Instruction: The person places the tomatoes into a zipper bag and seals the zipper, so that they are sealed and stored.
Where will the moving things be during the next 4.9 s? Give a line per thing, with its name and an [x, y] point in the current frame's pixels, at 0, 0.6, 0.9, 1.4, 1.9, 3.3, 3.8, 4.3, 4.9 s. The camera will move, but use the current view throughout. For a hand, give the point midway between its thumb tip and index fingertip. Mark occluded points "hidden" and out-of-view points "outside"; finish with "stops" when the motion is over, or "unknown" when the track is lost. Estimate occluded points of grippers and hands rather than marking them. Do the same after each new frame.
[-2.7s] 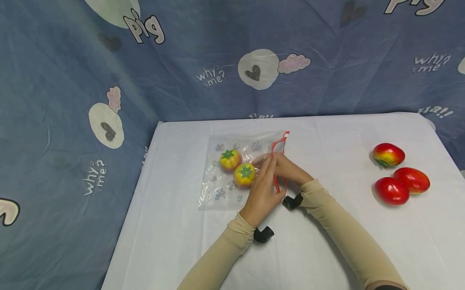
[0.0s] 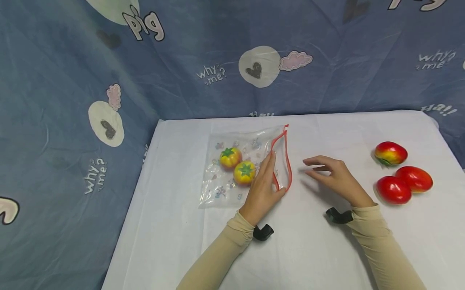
red tomato: [394, 189] [394, 189] [394, 189] [394, 189] [394, 189] [383, 187] [382, 187] [377, 185] [371, 183]
right hand: [298, 168] [323, 167] [336, 168] [357, 172] [366, 176] [370, 181] [365, 185] [364, 184] [360, 181]

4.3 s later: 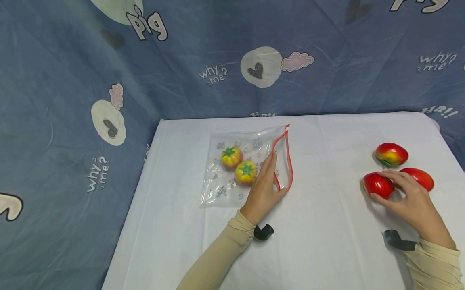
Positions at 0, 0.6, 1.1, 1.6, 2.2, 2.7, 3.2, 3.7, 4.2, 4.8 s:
red tomato: [379, 185] [372, 183] [356, 180] [339, 176] [324, 173] [315, 167] [301, 165] [298, 161] [290, 160] [286, 161]
right hand: [365, 184] [361, 182] [347, 180] [332, 176] [318, 173] [308, 168] [295, 166] [290, 162] [283, 161] [278, 162]

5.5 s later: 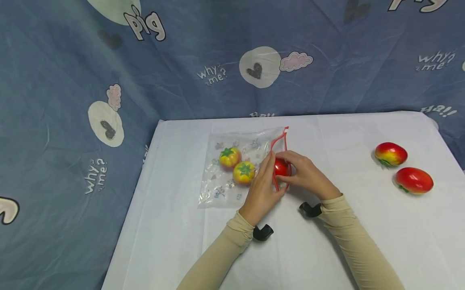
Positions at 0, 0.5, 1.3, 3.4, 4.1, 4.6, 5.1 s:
red tomato: [280, 168] [278, 169] [271, 167] hidden hidden [242, 165] [242, 165]

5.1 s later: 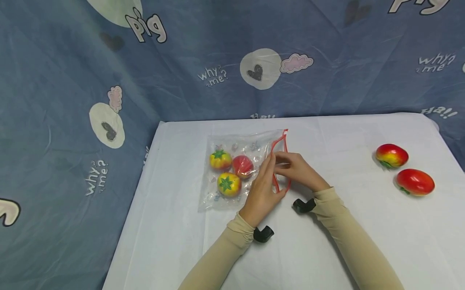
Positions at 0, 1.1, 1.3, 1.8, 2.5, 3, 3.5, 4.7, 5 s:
red and yellow tomato: [392, 155] [392, 155] [392, 155] [392, 155] [392, 155] [392, 155] [391, 156] [384, 155] [377, 153]
right hand: [263, 164] [296, 153] [305, 152] [327, 149] [362, 148] [383, 147] [386, 153] [375, 152] [369, 151]

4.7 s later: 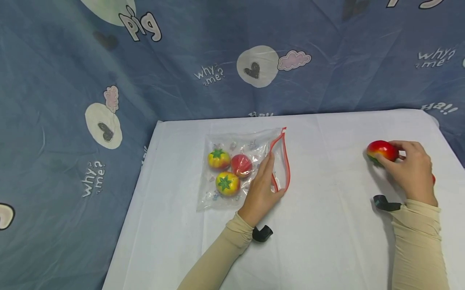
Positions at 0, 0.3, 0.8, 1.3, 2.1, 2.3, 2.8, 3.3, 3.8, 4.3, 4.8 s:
red and yellow tomato: [383, 152] [376, 151] [358, 150] [341, 152] [318, 156] [313, 157] [301, 158] [295, 156] [285, 159] [280, 161] [277, 163]
right hand: [374, 149] [368, 148] [353, 149] [336, 151] [314, 157] [309, 157] [295, 159] [289, 157] [278, 160] [272, 161] [269, 164]

